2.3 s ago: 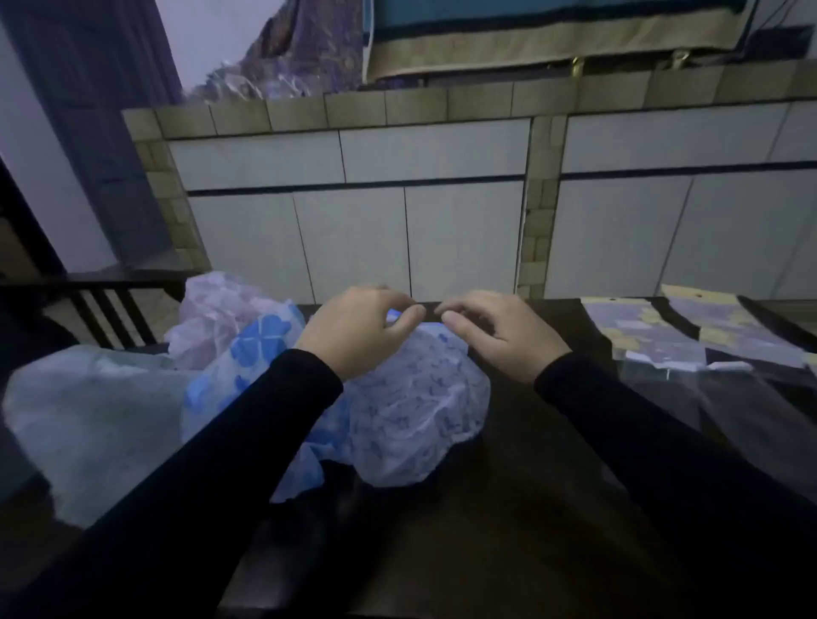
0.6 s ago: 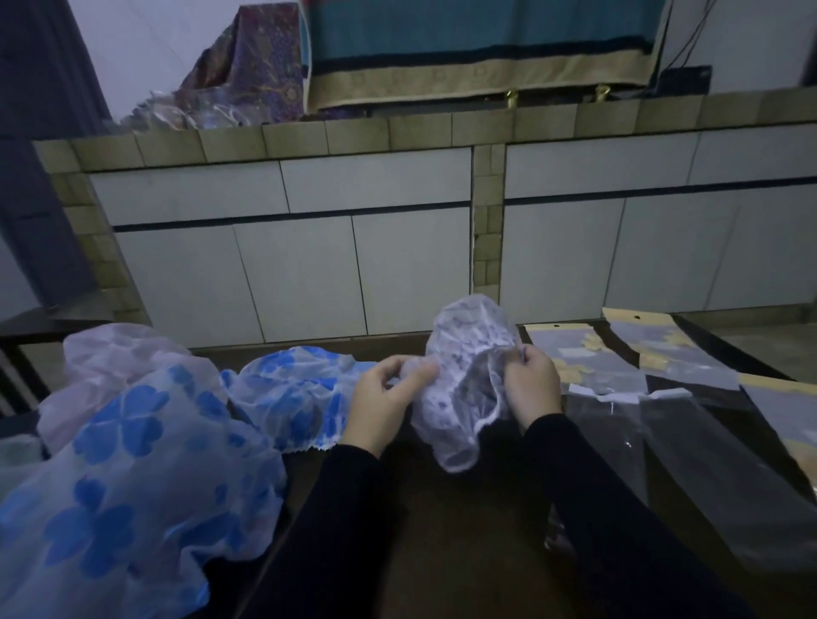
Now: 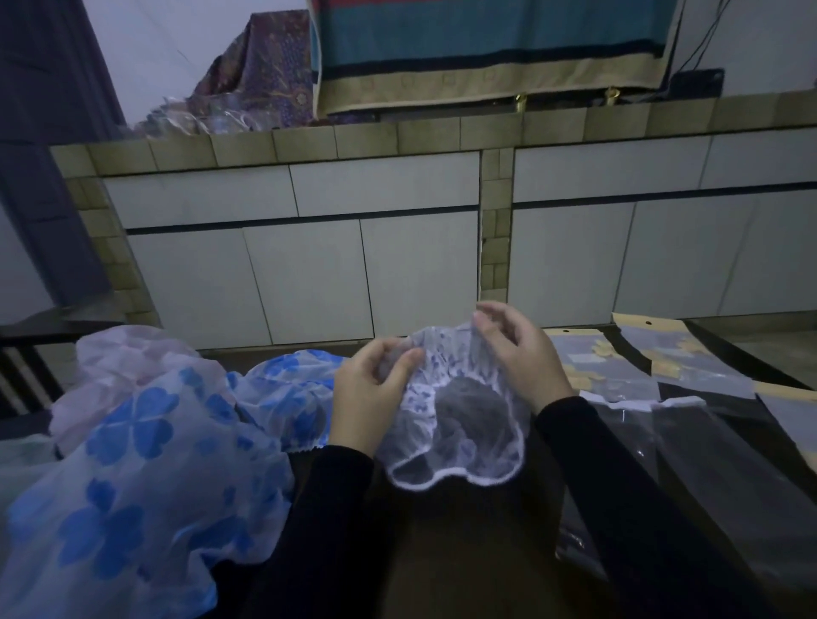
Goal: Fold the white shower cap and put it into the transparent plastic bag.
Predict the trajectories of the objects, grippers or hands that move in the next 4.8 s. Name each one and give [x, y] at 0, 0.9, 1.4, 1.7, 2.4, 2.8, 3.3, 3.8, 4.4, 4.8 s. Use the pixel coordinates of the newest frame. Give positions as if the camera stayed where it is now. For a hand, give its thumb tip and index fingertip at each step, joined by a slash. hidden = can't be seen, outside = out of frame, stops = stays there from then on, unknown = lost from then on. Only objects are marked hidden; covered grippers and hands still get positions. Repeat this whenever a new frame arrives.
white patterned shower cap: [452, 408] [455, 404] [461, 398] [457, 404] [448, 388] [462, 382] [462, 422] [461, 475] [469, 460] [455, 472]
left hand: [419, 350]/[417, 354] [398, 363]/[401, 359] [380, 345]/[386, 346] [358, 327]/[359, 335] [412, 387]/[420, 358] [364, 353]/[375, 366] [388, 368]/[393, 366] [391, 458]/[436, 418] [341, 390]/[345, 365] [372, 353]/[374, 346]
right hand: [473, 316]/[471, 307] [510, 374]/[502, 343] [496, 330]/[498, 341] [518, 334]/[524, 344] [452, 410]/[465, 384] [536, 367]/[530, 370] [486, 394]/[484, 403] [446, 420]/[440, 419] [452, 435]/[462, 394] [446, 420]/[472, 407]

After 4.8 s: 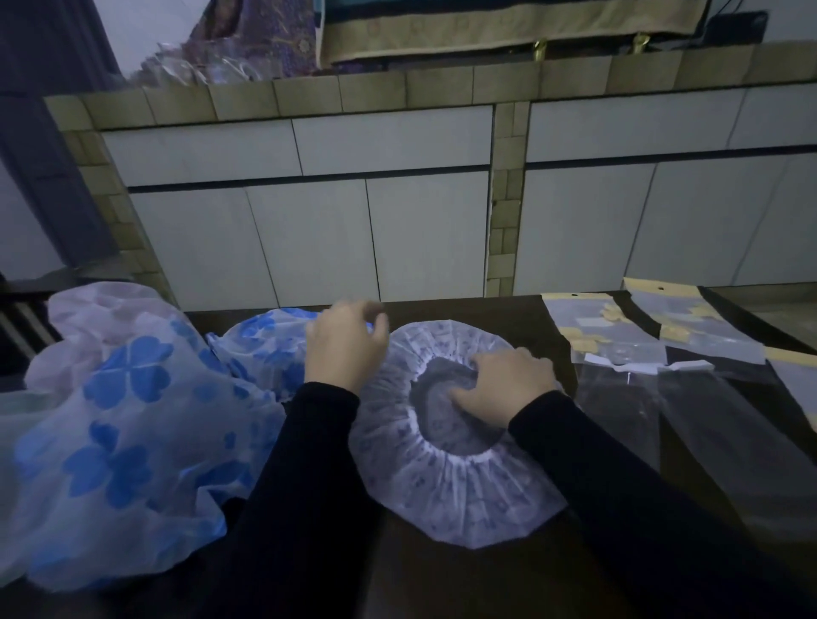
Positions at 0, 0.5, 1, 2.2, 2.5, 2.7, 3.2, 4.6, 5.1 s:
white patterned shower cap: [457, 429] [466, 435] [471, 440] [470, 451] [472, 448] [471, 448] [466, 438] [456, 437] [456, 447]
left hand: [376, 311]/[378, 305] [470, 384]/[437, 362] [480, 342]/[499, 321] [433, 368]/[433, 366] [440, 378]/[428, 349] [443, 376]/[428, 352] [473, 424]/[428, 381] [542, 485]/[505, 404] [434, 441]/[414, 461]
right hand: [449, 379]/[476, 367] [488, 370]/[486, 351] [531, 357]/[529, 357] [467, 352]/[465, 335] [445, 378]/[448, 348] [448, 373]/[450, 347] [473, 415]/[479, 386] [520, 419]/[508, 383] [511, 509]/[514, 468]

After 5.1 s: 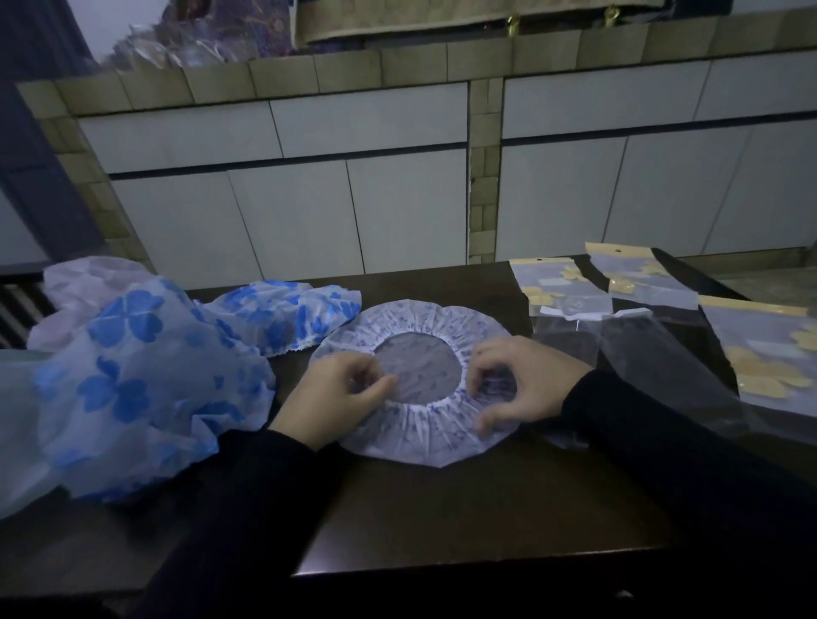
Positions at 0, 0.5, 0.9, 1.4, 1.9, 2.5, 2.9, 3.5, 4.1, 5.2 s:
white patterned shower cap: [419, 380] [423, 375] [420, 349] [418, 351] [411, 342] [416, 347] [409, 358] [411, 362] [413, 373] [414, 339]
left hand: [401, 377]/[383, 394] [399, 455]/[404, 413] [380, 351]/[382, 375] [362, 342]/[354, 351] [352, 331]/[354, 332] [349, 321]/[344, 328] [341, 335]/[337, 321] [405, 358]/[393, 331] [435, 364]/[401, 328] [420, 358]/[397, 327]
right hand: [464, 426]/[469, 397] [462, 405]/[460, 394] [468, 359]/[478, 360] [470, 304]/[477, 316] [454, 296]/[451, 299] [465, 310]/[463, 309] [455, 315]/[462, 312] [404, 351]/[399, 323] [431, 325]/[430, 307] [428, 360]/[431, 325]

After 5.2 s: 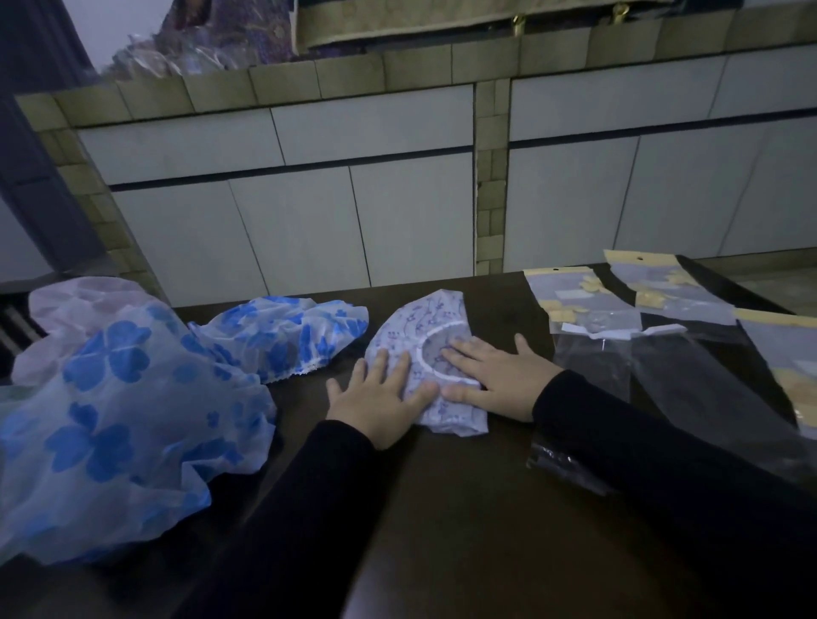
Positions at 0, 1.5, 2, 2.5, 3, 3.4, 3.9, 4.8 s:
left hand: [433, 385]/[407, 348] [436, 409]/[432, 408] [435, 404]/[429, 411] [434, 403]/[442, 398] [430, 403]/[432, 394] [422, 381]/[420, 391] [426, 376]/[422, 373] [415, 391]/[413, 382]
right hand: [442, 387]/[443, 345] [462, 384]/[476, 393] [460, 389]/[487, 407] [459, 400]/[459, 393] [460, 384]/[463, 387] [460, 364]/[464, 373] [454, 362]/[454, 356] [456, 370]/[459, 371]

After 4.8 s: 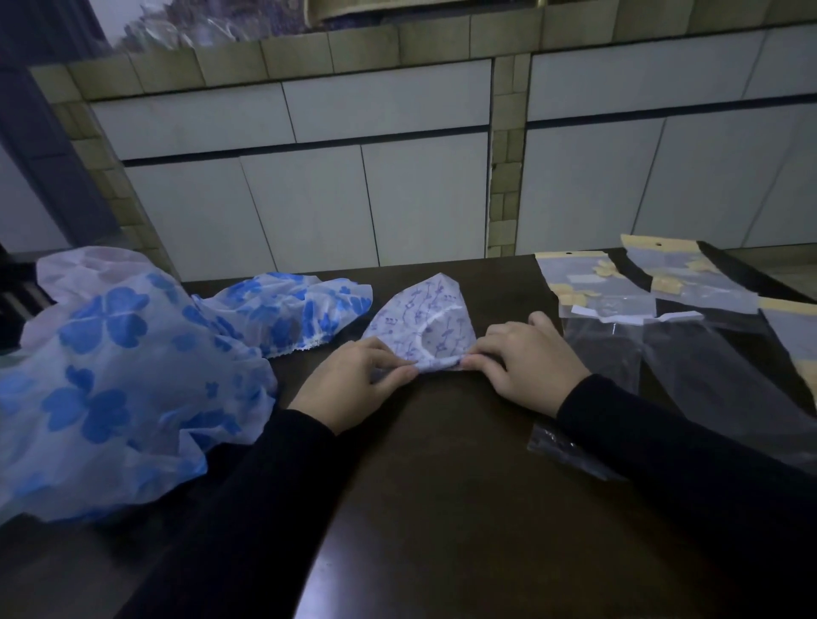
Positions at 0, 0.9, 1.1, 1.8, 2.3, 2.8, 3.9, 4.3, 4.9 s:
white patterned shower cap: [423, 327] [426, 326] [425, 325] [427, 325] [433, 330] [431, 328] [440, 327] stops
left hand: [417, 370]/[415, 361] [414, 353]/[427, 345] [416, 362]/[427, 349] [404, 357]/[402, 360] [404, 342]/[398, 352] [399, 358]/[429, 340] [422, 350]/[424, 347] [424, 343]/[420, 342] [433, 363]/[429, 343]
right hand: [458, 350]/[462, 352] [460, 345]/[444, 339] [462, 347]/[443, 333] [458, 345]/[460, 344] [466, 336]/[464, 343] [469, 358]/[429, 337] [465, 338]/[466, 339] [469, 338]/[469, 335] [458, 355]/[446, 332]

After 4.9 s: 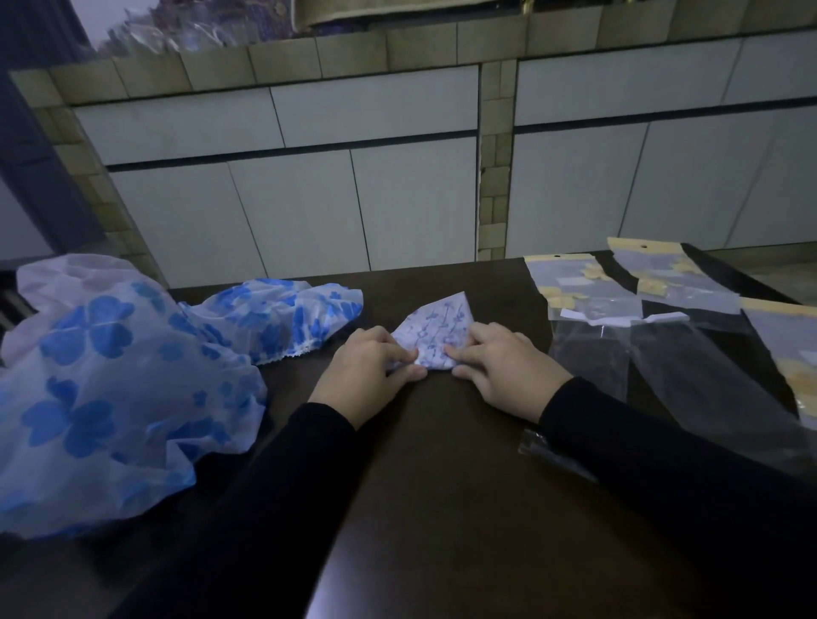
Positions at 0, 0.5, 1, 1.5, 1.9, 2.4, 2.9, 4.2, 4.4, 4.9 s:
left hand: [425, 367]/[420, 347] [424, 356]/[419, 342] [414, 345]/[408, 347] [412, 348]/[431, 337] [425, 359]/[424, 333] [422, 352]/[424, 337] [419, 344]/[422, 342] [430, 345]/[427, 329] [428, 335]/[427, 328] [428, 332]/[425, 328]
right hand: [449, 359]/[437, 336] [449, 360]/[442, 338] [453, 339]/[446, 336] [453, 348]/[438, 337] [443, 352]/[437, 340] [447, 351]/[444, 343] [452, 342]/[451, 340] [448, 341]/[449, 325] [448, 342]/[457, 328] [454, 330]/[453, 319]

